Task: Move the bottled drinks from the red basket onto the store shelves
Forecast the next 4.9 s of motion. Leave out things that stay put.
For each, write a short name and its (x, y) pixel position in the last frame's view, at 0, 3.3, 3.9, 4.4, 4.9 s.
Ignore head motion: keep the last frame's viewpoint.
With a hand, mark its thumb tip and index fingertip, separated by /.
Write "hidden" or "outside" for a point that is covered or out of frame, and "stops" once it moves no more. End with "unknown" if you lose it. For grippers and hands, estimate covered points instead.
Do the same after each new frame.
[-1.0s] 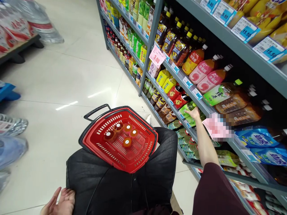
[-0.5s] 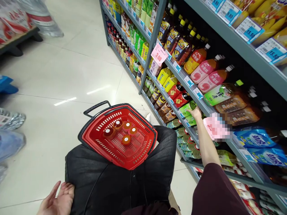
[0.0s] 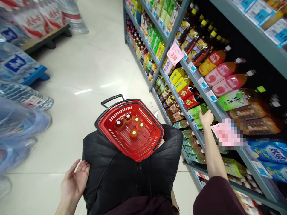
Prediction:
brown drink bottle with white cap: (128, 119) hidden (185, 154) (182, 163) (185, 162)

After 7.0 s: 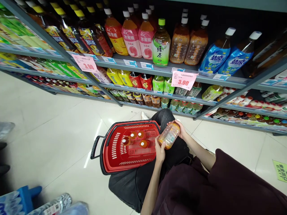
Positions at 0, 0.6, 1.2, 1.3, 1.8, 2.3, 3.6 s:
brown drink bottle with white cap: (169, 136) (169, 135) (170, 136) (167, 135) (164, 135) (163, 136) (164, 89)
left hand: (164, 141)/(160, 136) (164, 141)/(160, 136) (172, 144)/(161, 135) (170, 143)/(159, 136) (156, 138)/(155, 135) (153, 139)/(157, 134) (142, 144)/(148, 138)
right hand: (175, 120)/(173, 123) (175, 120)/(173, 123) (176, 120)/(173, 122) (176, 120)/(172, 123) (172, 121)/(169, 123) (171, 124)/(168, 124) (166, 68)/(164, 74)

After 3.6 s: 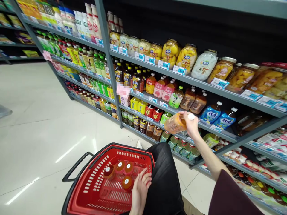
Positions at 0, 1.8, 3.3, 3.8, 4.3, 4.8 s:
brown drink bottle with white cap: (177, 123) (199, 108) stops
orange juice bottle with yellow-red label: (127, 183) (127, 183) hidden (126, 181) (142, 175) (149, 180)
left hand: (140, 173)/(147, 168) (146, 172)/(148, 174) unknown
right hand: (184, 111)/(180, 114) (198, 100)/(202, 95) (158, 152)/(157, 156) (143, 180)/(142, 161) (136, 190)/(142, 163) (152, 174)/(150, 171)

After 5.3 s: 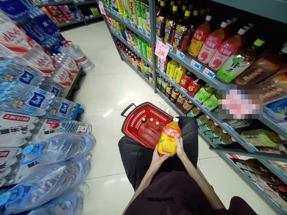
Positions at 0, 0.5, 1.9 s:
orange juice bottle with yellow-red label: (169, 139) (165, 140) (175, 144)
left hand: (169, 154)/(164, 143) (167, 154)/(156, 145) (171, 157)/(165, 150)
right hand: (174, 136)/(172, 134) (171, 134)/(172, 126) (185, 126)/(174, 127)

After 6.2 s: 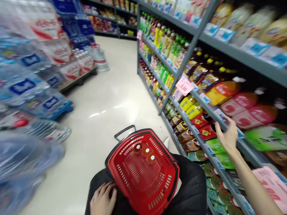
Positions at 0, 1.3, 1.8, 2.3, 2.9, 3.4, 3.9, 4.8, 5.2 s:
brown drink bottle with white cap: (138, 149) hidden hidden (151, 184) outside hidden outside outside outside
right hand: (214, 124)/(220, 117) (192, 173)/(188, 172) (192, 174)/(188, 173) (176, 176)/(175, 171) (174, 210)/(157, 185) unknown

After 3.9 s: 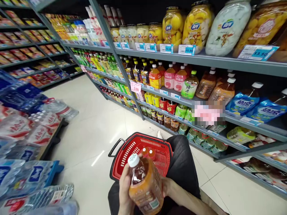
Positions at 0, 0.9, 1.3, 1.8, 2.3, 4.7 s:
brown drink bottle with white cap: (146, 186) (153, 168) (158, 167) (147, 170) (137, 174) (185, 159)
left hand: (127, 175)/(135, 161) (165, 194)/(146, 160) (173, 198)/(148, 158) (163, 190)/(139, 162) (155, 189)/(138, 165) (180, 186)/(192, 183)

